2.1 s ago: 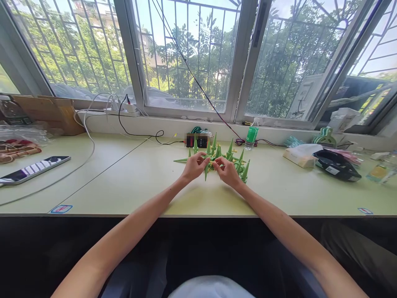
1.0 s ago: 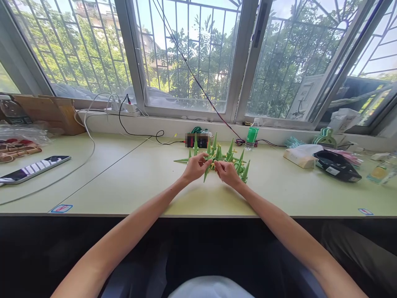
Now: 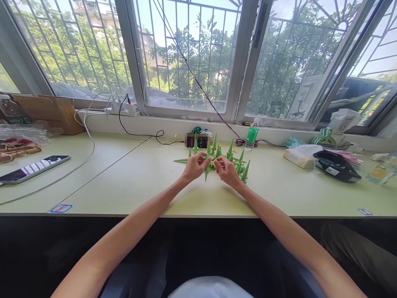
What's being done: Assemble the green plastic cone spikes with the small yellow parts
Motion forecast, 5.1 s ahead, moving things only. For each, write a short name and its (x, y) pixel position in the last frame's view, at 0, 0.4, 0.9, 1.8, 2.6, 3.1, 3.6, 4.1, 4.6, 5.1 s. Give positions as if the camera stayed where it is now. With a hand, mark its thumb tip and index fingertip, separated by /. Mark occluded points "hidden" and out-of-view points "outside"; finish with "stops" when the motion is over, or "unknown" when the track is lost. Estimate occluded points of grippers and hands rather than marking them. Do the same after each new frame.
green plastic cone spike: (207, 170) (207, 171) (207, 170) (207, 170) (208, 167) (208, 167) (210, 162) stops
left hand: (212, 159)/(210, 157) (213, 160)/(210, 159) (212, 159)/(210, 157) (213, 161)/(209, 158) (214, 166)/(211, 156) (214, 166)/(212, 156) (215, 166)/(213, 156) (215, 166)/(214, 155) (215, 167)/(214, 155) (211, 162)/(215, 153)

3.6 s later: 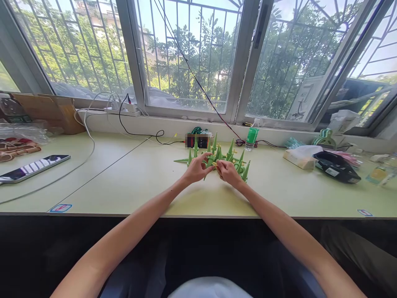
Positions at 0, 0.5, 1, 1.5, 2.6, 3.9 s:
left hand: (215, 166)/(214, 156) (215, 166)/(214, 155) (215, 167)/(214, 156) (212, 162)/(215, 154) (200, 157)/(194, 162) (207, 166)/(203, 167)
right hand: (216, 161)/(220, 170) (216, 159)/(222, 169) (216, 159)/(221, 168) (217, 158)/(221, 168) (211, 165)/(216, 178) (210, 171)/(214, 177)

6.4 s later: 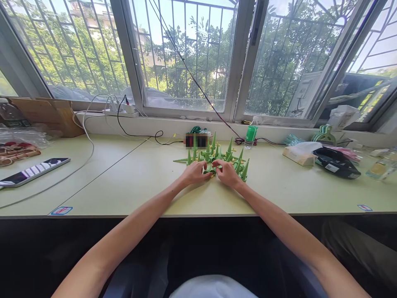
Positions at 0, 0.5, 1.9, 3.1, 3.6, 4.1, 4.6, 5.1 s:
green plastic cone spike: (208, 169) (209, 169) (206, 154) (205, 153) (210, 153) (208, 156) stops
left hand: (211, 173)/(207, 171) (211, 174)/(205, 173) (210, 161)/(203, 160) (209, 160)/(202, 159) (214, 164)/(209, 160) stops
right hand: (217, 168)/(211, 165) (221, 168)/(216, 164) (211, 172)/(207, 168) (212, 170)/(210, 169) (212, 170)/(208, 168) (216, 168)/(214, 170) (230, 147)/(228, 148) (231, 159)/(229, 158)

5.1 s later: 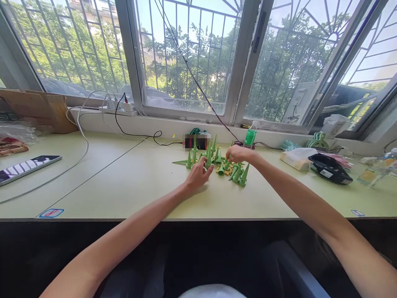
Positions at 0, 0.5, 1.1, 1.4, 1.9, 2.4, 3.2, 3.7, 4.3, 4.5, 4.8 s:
green plastic cone spike: (208, 157) (209, 157) (208, 156) (208, 156) (209, 157) (211, 158) (212, 159) (213, 159) (220, 169) stops
left hand: (214, 166)/(210, 163) (214, 165)/(210, 163) (213, 164)/(208, 163) (213, 163)/(208, 162) (214, 165)/(209, 164) (215, 166)/(210, 164) (216, 167)/(211, 164) (217, 168)/(212, 165) (222, 179)/(218, 176) stops
right hand: (231, 162)/(229, 161) (232, 161)/(230, 163) (213, 157)/(214, 159) (218, 148)/(217, 151) (225, 163)/(220, 163) (228, 168)/(224, 169) (225, 169)/(222, 171) (229, 165)/(225, 165) (227, 166)/(225, 162) (226, 168)/(224, 164) (228, 169)/(226, 167)

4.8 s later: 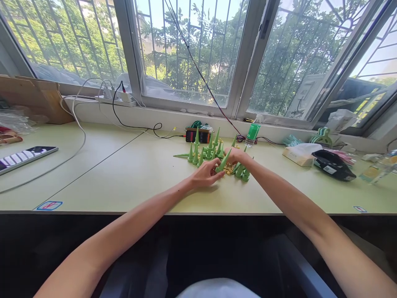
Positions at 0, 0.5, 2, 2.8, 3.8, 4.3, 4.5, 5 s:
green plastic cone spike: (223, 163) (223, 163) (211, 150) stops
left hand: (226, 174)/(221, 171) (226, 174)/(221, 171) (216, 156)/(212, 156) stops
right hand: (230, 164)/(228, 162) (227, 162)/(224, 159) (220, 167)/(217, 167) (216, 169)/(214, 167) (215, 166)/(213, 169) (217, 168)/(213, 168) stops

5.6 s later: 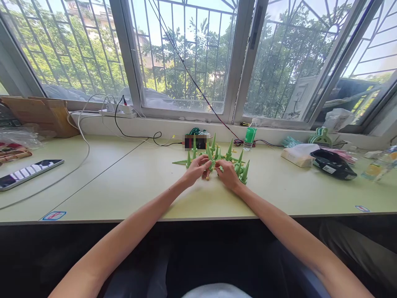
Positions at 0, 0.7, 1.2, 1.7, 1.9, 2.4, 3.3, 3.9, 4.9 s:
right hand: (217, 167)/(213, 167) (221, 159)/(218, 159) (220, 161)/(218, 160) (220, 160)/(219, 161) (220, 161)/(219, 162) (219, 161)/(216, 158) (218, 162)/(216, 162) (217, 161)/(217, 163) (219, 160)/(221, 168)

